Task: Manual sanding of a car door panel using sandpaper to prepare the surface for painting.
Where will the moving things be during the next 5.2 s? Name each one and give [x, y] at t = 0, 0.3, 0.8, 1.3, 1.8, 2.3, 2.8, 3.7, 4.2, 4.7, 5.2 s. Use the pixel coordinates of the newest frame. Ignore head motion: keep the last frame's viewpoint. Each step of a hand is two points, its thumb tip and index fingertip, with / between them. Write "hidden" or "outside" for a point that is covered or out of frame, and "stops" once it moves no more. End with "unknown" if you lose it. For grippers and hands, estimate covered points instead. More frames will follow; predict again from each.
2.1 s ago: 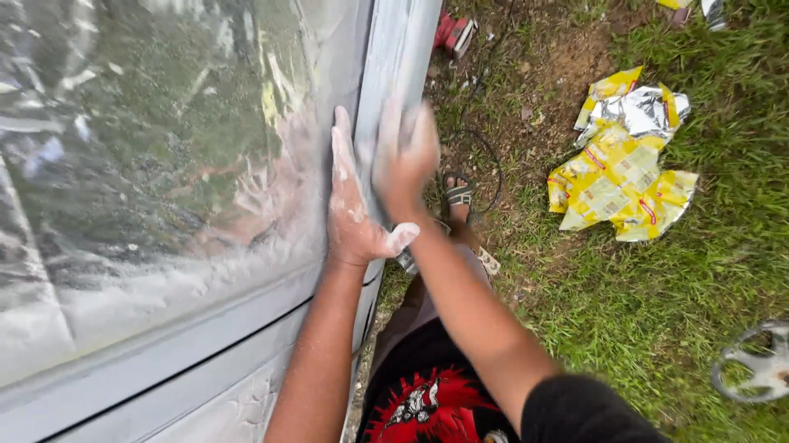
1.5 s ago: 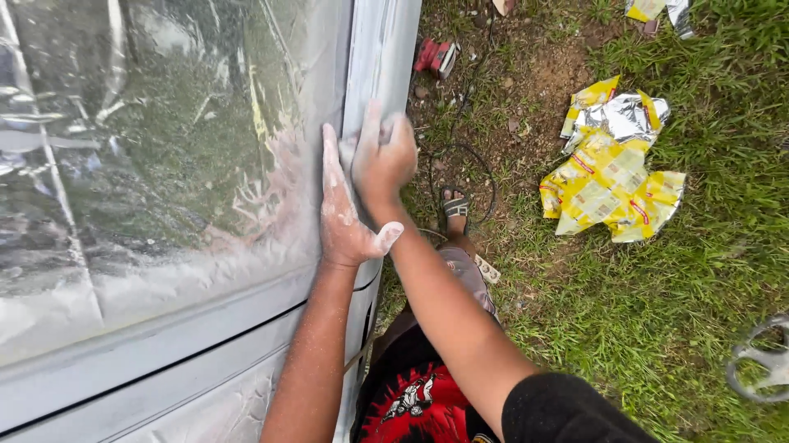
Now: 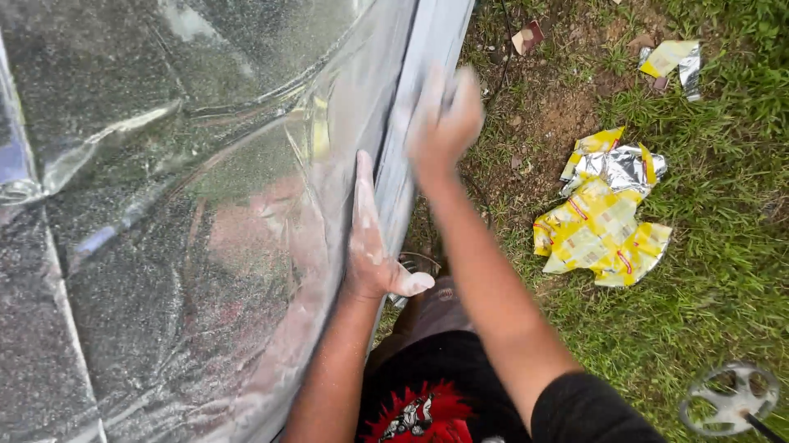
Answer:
folded whitish sandpaper: [425, 113] [400, 188] [397, 191] [388, 221] [379, 234] [380, 220] [382, 195] [423, 81] [429, 116] [404, 166] [422, 140]
left hand: [429, 282]/[358, 173] [445, 277]/[368, 168] [442, 280]/[359, 161] [422, 304]/[361, 228] [411, 348]/[346, 258] [418, 340]/[355, 251] stops
right hand: [439, 72]/[436, 102] [422, 129]/[419, 152] [426, 149]/[419, 171] [412, 176]/[415, 200] [412, 181]/[406, 201] [417, 173]/[413, 192] [416, 140]/[414, 151] [447, 58]/[439, 75] [440, 95]/[438, 100] [434, 128]/[423, 146] [442, 99]/[431, 123]

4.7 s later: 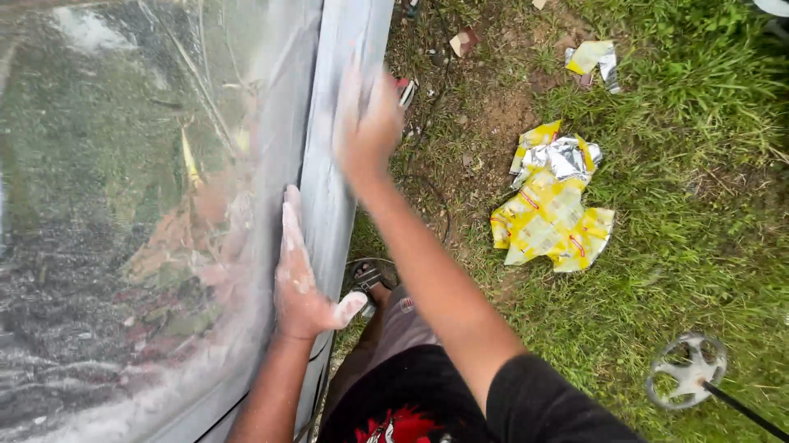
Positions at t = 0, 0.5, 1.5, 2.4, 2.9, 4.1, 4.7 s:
folded whitish sandpaper: [337, 121] [351, 87] [348, 83] [338, 165] [336, 202] [328, 210] [318, 248]
left hand: [366, 300]/[284, 207] [362, 300]/[281, 208] [367, 312]/[283, 203] [339, 357]/[265, 278] [340, 362]/[266, 268] [346, 364]/[273, 273] [347, 376]/[277, 287]
right hand: [362, 74]/[355, 99] [366, 38]/[359, 68] [365, 38]/[362, 43] [356, 145]/[348, 160] [350, 171]/[348, 177] [340, 172]/[346, 200] unknown

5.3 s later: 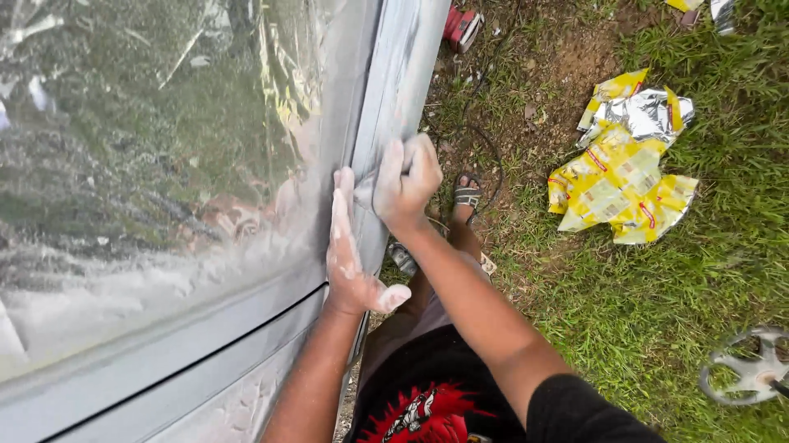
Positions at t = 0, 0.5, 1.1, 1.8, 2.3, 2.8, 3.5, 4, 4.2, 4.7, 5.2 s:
folded whitish sandpaper: [374, 187] [369, 193] [400, 98] [374, 190] [373, 208] [369, 187] [404, 248] [519, 210] [578, 139] [625, 73] [503, 12]
left hand: [407, 296]/[335, 193] [416, 307]/[330, 188] [416, 294]/[354, 213] [421, 311]/[355, 210] [412, 309]/[355, 214] [417, 315]/[352, 211] [428, 298]/[366, 213] [431, 283]/[387, 213] [435, 245]/[393, 203] [594, 72]/[552, 75] outside/[445, 27]
right hand: [400, 129]/[403, 166] [392, 144]/[389, 174] [430, 65]/[418, 91] [396, 145]/[389, 169] [390, 161]/[391, 193] [403, 137]/[395, 164] [414, 202]/[414, 242] [521, 158]/[516, 179] [571, 92]/[566, 93] [671, 23]/[697, 9] outside

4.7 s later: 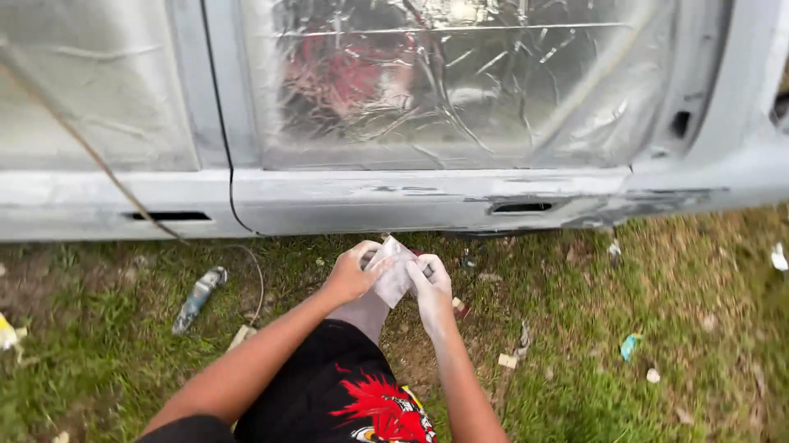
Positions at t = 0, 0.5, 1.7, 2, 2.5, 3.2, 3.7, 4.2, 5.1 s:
folded whitish sandpaper: [392, 271] [398, 212] [421, 271] [391, 242] [329, 199] [342, 199] [292, 187] [327, 195] [324, 194]
left hand: [389, 264]/[383, 251] [400, 200]/[387, 194] [435, 276]/[418, 270] [402, 250]/[387, 232] [342, 200]/[325, 181] [361, 187]/[340, 179] [316, 179]/[290, 170] [339, 182]/[324, 173] [335, 191]/[316, 176]
right hand: [411, 266]/[417, 271] [416, 205]/[415, 203] [434, 194]/[422, 186] [396, 184]/[376, 178] [382, 201]/[353, 174] [388, 190]/[359, 167] [390, 187]/[358, 162] [388, 188]/[356, 161] [387, 190]/[352, 164]

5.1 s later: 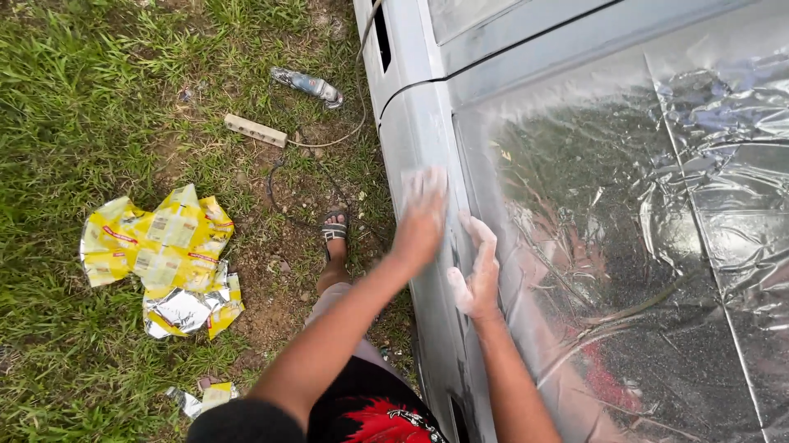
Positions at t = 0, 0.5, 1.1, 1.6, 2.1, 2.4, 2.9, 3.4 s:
folded whitish sandpaper: [424, 191] [426, 217] [422, 154] [422, 144] [423, 146] [422, 162] [417, 132] [418, 140]
left hand: [431, 204]/[445, 177] [443, 228]/[451, 212] [434, 186]/[446, 158] [436, 174]/[446, 134] [439, 181]/[444, 142] [441, 184]/[446, 154] [436, 161]/[441, 130] [439, 160]/[441, 130]

